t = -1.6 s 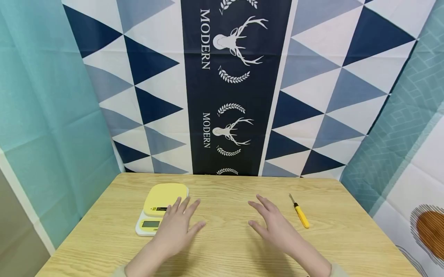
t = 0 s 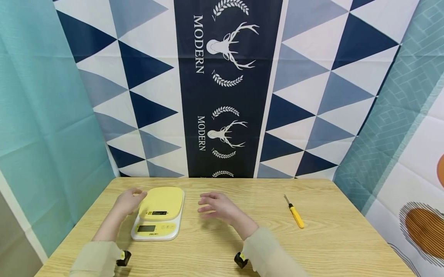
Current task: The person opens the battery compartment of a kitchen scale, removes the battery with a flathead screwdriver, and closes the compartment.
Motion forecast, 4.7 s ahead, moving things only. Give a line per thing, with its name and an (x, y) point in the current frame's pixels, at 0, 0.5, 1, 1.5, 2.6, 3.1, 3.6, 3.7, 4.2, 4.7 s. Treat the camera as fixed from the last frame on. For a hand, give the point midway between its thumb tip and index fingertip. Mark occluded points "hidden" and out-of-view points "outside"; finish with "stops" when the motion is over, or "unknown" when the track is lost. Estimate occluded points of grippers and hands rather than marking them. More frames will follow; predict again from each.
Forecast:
yellow and white kitchen scale: (159, 213) (159, 213) (159, 213) (159, 213) (161, 211) (164, 210) (167, 208) (168, 208) (172, 206) (178, 202)
left hand: (150, 193) (147, 198) (148, 203) (149, 204) (148, 201) (152, 204) (155, 203) (155, 203) (159, 201) (165, 195)
right hand: (208, 198) (200, 200) (194, 204) (187, 206) (187, 206) (192, 203) (195, 201) (196, 201) (200, 200) (207, 194)

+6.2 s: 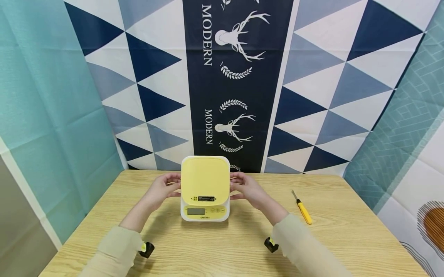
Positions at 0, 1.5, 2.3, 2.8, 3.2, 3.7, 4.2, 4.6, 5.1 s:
yellow and white kitchen scale: (205, 189) (221, 190) (227, 207) (230, 213) (230, 214) (230, 219) (231, 223) stops
white plastic battery cover: hidden hidden hidden (217, 208) (217, 211) (218, 218) (219, 224) stops
left hand: (190, 180) (203, 190) (207, 205) (211, 211) (210, 210) (211, 219) (215, 225) (215, 227) (215, 230)
right hand: (235, 180) (253, 190) (260, 203) (264, 212) (266, 215) (263, 224) (262, 228) (261, 230) (261, 232)

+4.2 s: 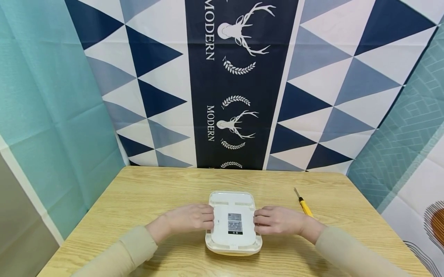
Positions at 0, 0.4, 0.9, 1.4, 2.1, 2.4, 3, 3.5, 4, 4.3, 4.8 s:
left hand: (217, 224) (217, 226) (217, 229) (215, 229) (220, 211) (219, 199) (216, 188) (218, 191) (222, 194) stops
right hand: (265, 228) (263, 230) (263, 232) (264, 231) (268, 221) (269, 219) (271, 233) (266, 236) stops

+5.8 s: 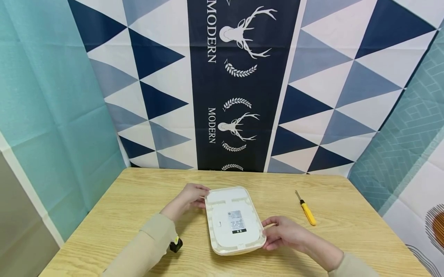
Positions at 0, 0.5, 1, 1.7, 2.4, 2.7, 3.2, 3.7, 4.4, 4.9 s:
white plastic battery cover: (223, 224) (224, 221) (227, 221) (229, 223) (231, 224) (232, 226) (235, 228) (238, 231) stops
left hand: (217, 193) (214, 192) (212, 194) (207, 199) (203, 205) (203, 210) (203, 220) (205, 230) (208, 237) (208, 236)
right hand: (268, 230) (269, 223) (272, 217) (274, 213) (271, 208) (271, 206) (269, 203) (266, 203) (263, 201) (263, 203)

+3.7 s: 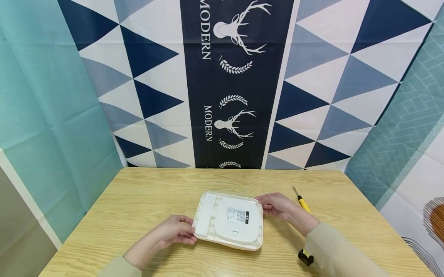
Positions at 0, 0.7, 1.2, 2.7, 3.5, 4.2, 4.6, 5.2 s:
left hand: (203, 229) (206, 235) (207, 234) (204, 211) (210, 210) stops
right hand: (264, 200) (261, 198) (261, 200) (260, 204) (246, 225) stops

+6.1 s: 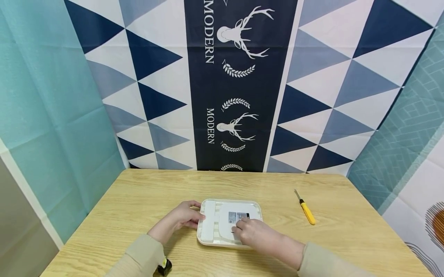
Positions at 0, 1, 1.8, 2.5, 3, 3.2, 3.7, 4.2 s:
white plastic battery cover: (238, 231) (241, 226) (244, 219) hidden hidden hidden hidden hidden
right hand: (245, 231) (248, 223) (251, 217) (269, 202) (276, 197) (278, 196) (282, 195) (283, 196)

